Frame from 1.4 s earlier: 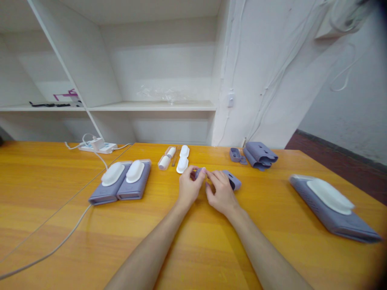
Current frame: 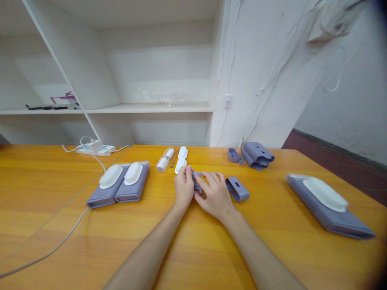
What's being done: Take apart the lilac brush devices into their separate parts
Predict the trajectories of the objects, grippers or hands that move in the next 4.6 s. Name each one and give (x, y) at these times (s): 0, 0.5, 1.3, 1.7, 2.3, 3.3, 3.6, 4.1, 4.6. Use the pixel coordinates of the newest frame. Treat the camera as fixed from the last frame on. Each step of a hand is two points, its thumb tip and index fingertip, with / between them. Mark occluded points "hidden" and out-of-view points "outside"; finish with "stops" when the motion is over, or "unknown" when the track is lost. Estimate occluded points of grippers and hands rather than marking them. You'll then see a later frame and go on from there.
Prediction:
small lilac oval housing: (238, 189) (238, 189) (238, 189) (238, 189) (238, 189) (225, 179) (228, 176) (235, 174) (239, 173)
flat lilac plastic plate: (197, 180) (219, 160) (243, 168) (245, 168) stops
metal coil spring: hidden (210, 197) (213, 184) (212, 183) (211, 180) (214, 182) (217, 179) (213, 169) (210, 167)
left hand: (191, 167)/(194, 173) (199, 171)/(199, 172) (213, 187)/(210, 186) (212, 187)/(209, 186) (211, 185)/(209, 183) (213, 186)/(210, 183) (214, 182)/(211, 182) (205, 176)/(203, 173) (201, 175)/(201, 172)
right hand: (197, 189)/(195, 177) (220, 169)/(217, 161) (243, 178)/(243, 175) (243, 176)/(243, 173) (244, 173)/(244, 169) (224, 175)/(222, 168) (230, 169)/(229, 164) (240, 167)/(240, 163) (239, 168)/(245, 162)

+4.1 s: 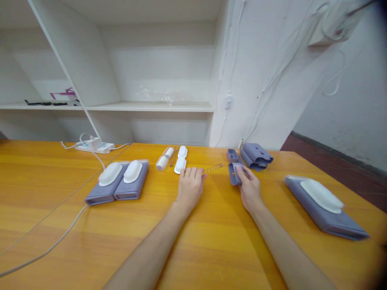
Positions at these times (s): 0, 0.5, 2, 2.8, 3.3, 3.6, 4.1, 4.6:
small lilac oval housing: (235, 174) (238, 173) (235, 167) stops
left hand: (204, 176)/(203, 173) (201, 174)/(200, 171) (201, 174)/(200, 172) (201, 174)/(200, 172) (201, 174)/(200, 172) (202, 175)/(201, 170) (205, 176)/(202, 166) (209, 183)/(209, 172)
right hand: (240, 167)/(240, 164) (238, 168)/(245, 163) (232, 174)/(235, 176) (232, 177)/(232, 169) (233, 177)/(232, 168) (229, 175)/(231, 160) (225, 176)/(224, 173) (215, 182)/(212, 183)

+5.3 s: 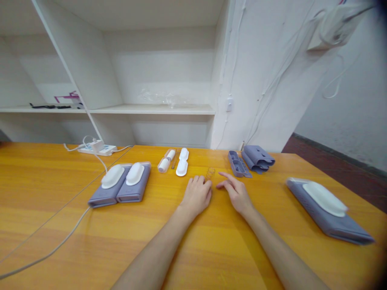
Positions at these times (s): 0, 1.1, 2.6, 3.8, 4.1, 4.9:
lilac brush device with white pad: (134, 182) (134, 182) (134, 182) (134, 182) (129, 186) (205, 220)
left hand: (213, 190)/(211, 188) (180, 159)/(175, 153) (178, 179)/(174, 170) (168, 173)/(166, 168) (157, 171)/(152, 170) (189, 228)/(192, 195)
right hand: (224, 182)/(218, 174) (223, 180)/(218, 175) (225, 183)/(220, 178) (191, 182)/(186, 169) (213, 188)/(206, 176) (225, 198)/(220, 188)

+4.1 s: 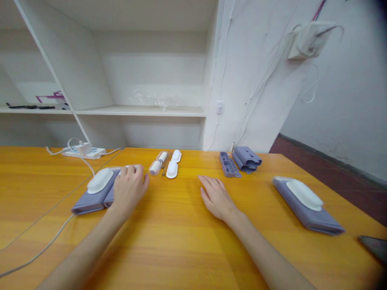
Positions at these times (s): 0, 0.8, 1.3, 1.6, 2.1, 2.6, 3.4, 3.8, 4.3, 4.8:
lilac brush device with white pad: (117, 190) (194, 221) (200, 197) (199, 199) (199, 203) (196, 197) (194, 202) (187, 198) (188, 198) (190, 203)
clear plastic cap: hidden (218, 236) (219, 197) (220, 198) (220, 207) (214, 195) (213, 204) (221, 195) (215, 195) (214, 205)
white roller head: hidden (217, 234) (217, 195) (218, 195) (218, 205) (213, 195) (211, 205) (204, 198) (204, 197) (210, 204)
left hand: (147, 174)/(141, 173) (178, 230)/(182, 196) (197, 211)/(188, 189) (199, 213)/(189, 189) (199, 217)/(189, 190) (195, 209)/(186, 185) (195, 219)/(191, 185) (189, 216)/(184, 182) (190, 216)/(183, 183) (188, 220)/(184, 186)
right hand: (203, 189)/(197, 177) (214, 198)/(210, 188) (217, 192)/(215, 184) (217, 192)/(215, 183) (222, 189)/(219, 184) (212, 198)/(211, 183) (201, 218)/(204, 189) (212, 200)/(220, 181) (210, 202)/(215, 182) (207, 207)/(206, 190)

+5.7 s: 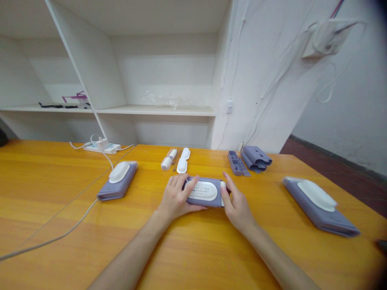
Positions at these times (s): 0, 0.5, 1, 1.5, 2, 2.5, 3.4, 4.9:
lilac brush device with white pad: (203, 193) (204, 192) (201, 194) (200, 192) (196, 186) (194, 182) (202, 182) (202, 182)
white roller head: (223, 193) (224, 193) (221, 196) (222, 193) (224, 189) (217, 187) (209, 187) (162, 176)
left hand: (203, 207)/(198, 178) (206, 208)/(199, 176) (203, 210)/(197, 179) (202, 208)/(195, 178) (200, 200)/(190, 173) (198, 193)/(187, 170) (207, 203)/(206, 180) (164, 180)/(163, 170)
right hand: (222, 188)/(220, 175) (215, 193)/(220, 180) (210, 209)/(218, 189) (222, 190)/(224, 186) (221, 187)/(225, 178) (220, 196)/(218, 186) (213, 199)/(210, 188) (222, 194)/(216, 180)

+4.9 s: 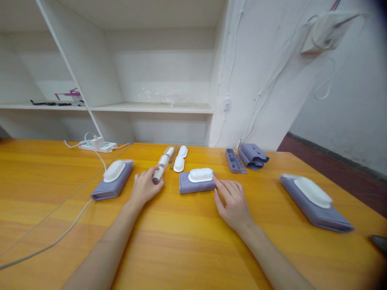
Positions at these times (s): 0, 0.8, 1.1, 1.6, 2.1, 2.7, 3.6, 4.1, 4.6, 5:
lilac brush device with white pad: (198, 181) (198, 181) (198, 181) (198, 181) (198, 182) (198, 183) (200, 182) (199, 182) (211, 193) (211, 194)
white roller head: (158, 174) (159, 172) (158, 172) (159, 172) (159, 172) (156, 154) (165, 156) (168, 152) (162, 157) (162, 157)
left hand: (160, 179)/(159, 169) (160, 177)/(159, 169) (160, 175)/(158, 169) (161, 176)/(158, 170) (162, 177)/(157, 170) (159, 157)/(154, 155) (167, 159)/(162, 155) (181, 162)/(177, 155) (208, 211)/(204, 175) (209, 208)/(200, 174)
right hand: (218, 192)/(212, 178) (214, 193)/(212, 177) (213, 194)/(210, 180) (214, 193)/(212, 180) (212, 193)/(213, 180) (212, 191)/(213, 181) (213, 191)/(213, 181) (213, 191)/(213, 181) (209, 193)/(220, 176) (205, 190)/(221, 174)

